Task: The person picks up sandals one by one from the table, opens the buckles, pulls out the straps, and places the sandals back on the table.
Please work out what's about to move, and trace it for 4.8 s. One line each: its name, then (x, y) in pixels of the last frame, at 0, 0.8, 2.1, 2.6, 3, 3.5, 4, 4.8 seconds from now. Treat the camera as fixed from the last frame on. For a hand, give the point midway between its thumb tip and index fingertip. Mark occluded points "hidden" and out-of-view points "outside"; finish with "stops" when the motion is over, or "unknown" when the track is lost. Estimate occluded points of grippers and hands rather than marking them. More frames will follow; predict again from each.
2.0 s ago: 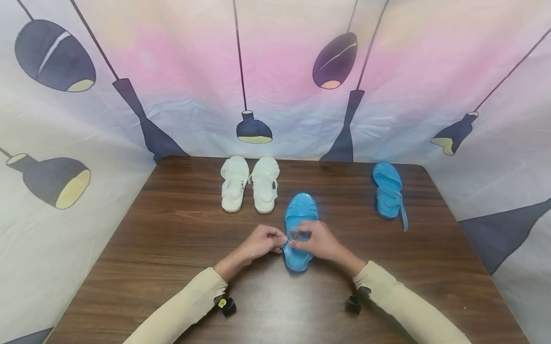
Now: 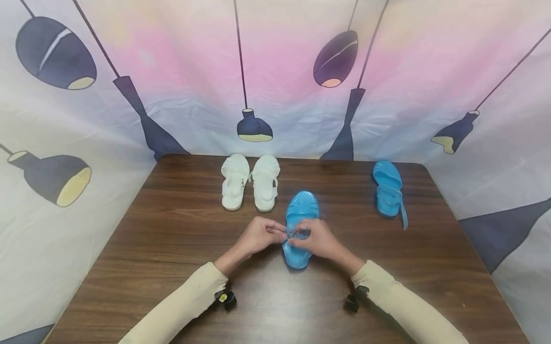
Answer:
left hand: (279, 235) (279, 233) (277, 228) (285, 229) (285, 219) (267, 226) (261, 234) (287, 233)
right hand: (282, 239) (283, 238) (283, 238) (283, 242) (283, 241) (283, 239) (284, 237) (293, 235)

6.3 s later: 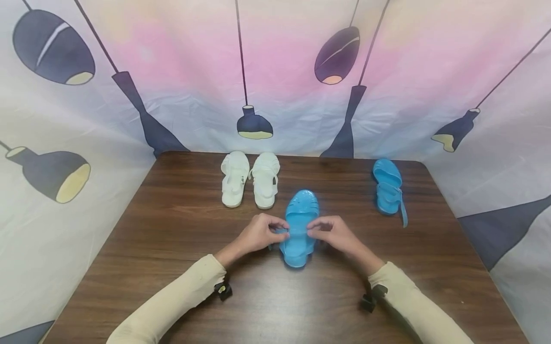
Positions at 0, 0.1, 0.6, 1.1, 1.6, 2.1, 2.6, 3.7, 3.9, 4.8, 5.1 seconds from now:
right hand: (300, 231) (299, 229) (287, 231) (292, 233) (289, 234) (295, 233) (303, 230) (292, 237) (294, 235) (308, 229) (313, 225)

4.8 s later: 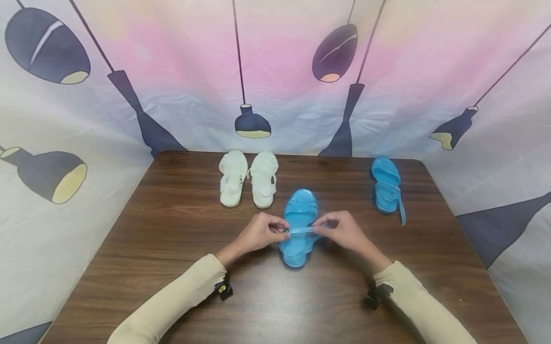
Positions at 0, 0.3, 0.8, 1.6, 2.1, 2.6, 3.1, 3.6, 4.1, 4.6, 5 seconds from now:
blue plastic sandal: (299, 227) (298, 227) (298, 227) (299, 227) (299, 227) (299, 227) (300, 227) (311, 222) (329, 203) (344, 186) (353, 181)
left hand: (283, 234) (281, 233) (283, 234) (283, 232) (281, 231) (283, 236) (284, 237) (295, 230) (314, 210) (331, 194) (339, 187)
right hand: (306, 229) (312, 224) (301, 213) (293, 205) (307, 224) (303, 239) (302, 238) (315, 229) (333, 209) (350, 193) (358, 187)

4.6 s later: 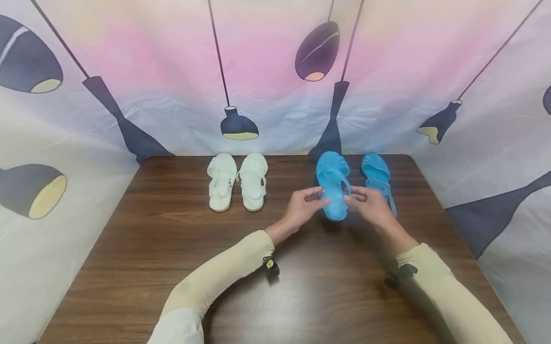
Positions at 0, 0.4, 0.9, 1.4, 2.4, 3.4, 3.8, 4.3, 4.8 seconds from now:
blue plastic sandal: (333, 185) (342, 179) (350, 178) (348, 176) (346, 178) stops
blue plastic sandal: (377, 180) (377, 180) (377, 180) (377, 180) (376, 181) (378, 182) (382, 178) (381, 171) (359, 172)
left hand: (321, 194) (329, 186) (336, 183) (336, 181) (336, 181) (334, 182) (338, 173) (351, 171) (348, 170)
right hand: (340, 192) (347, 186) (359, 180) (384, 179) (383, 185) (386, 183) (393, 179) (392, 174) (372, 175)

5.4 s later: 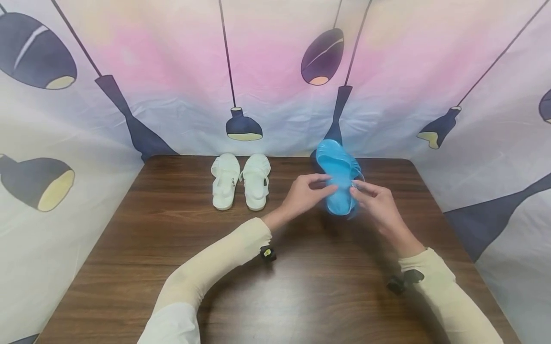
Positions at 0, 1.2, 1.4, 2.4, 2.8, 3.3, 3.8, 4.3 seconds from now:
blue plastic sandal: (338, 179) (302, 212) (300, 217) (296, 229) stops
left hand: (328, 182) (292, 219) (289, 225) (284, 235) (292, 227) (301, 237) (298, 243) (299, 243)
right hand: (346, 185) (306, 221) (304, 228) (300, 240) (304, 239) (305, 245) stops

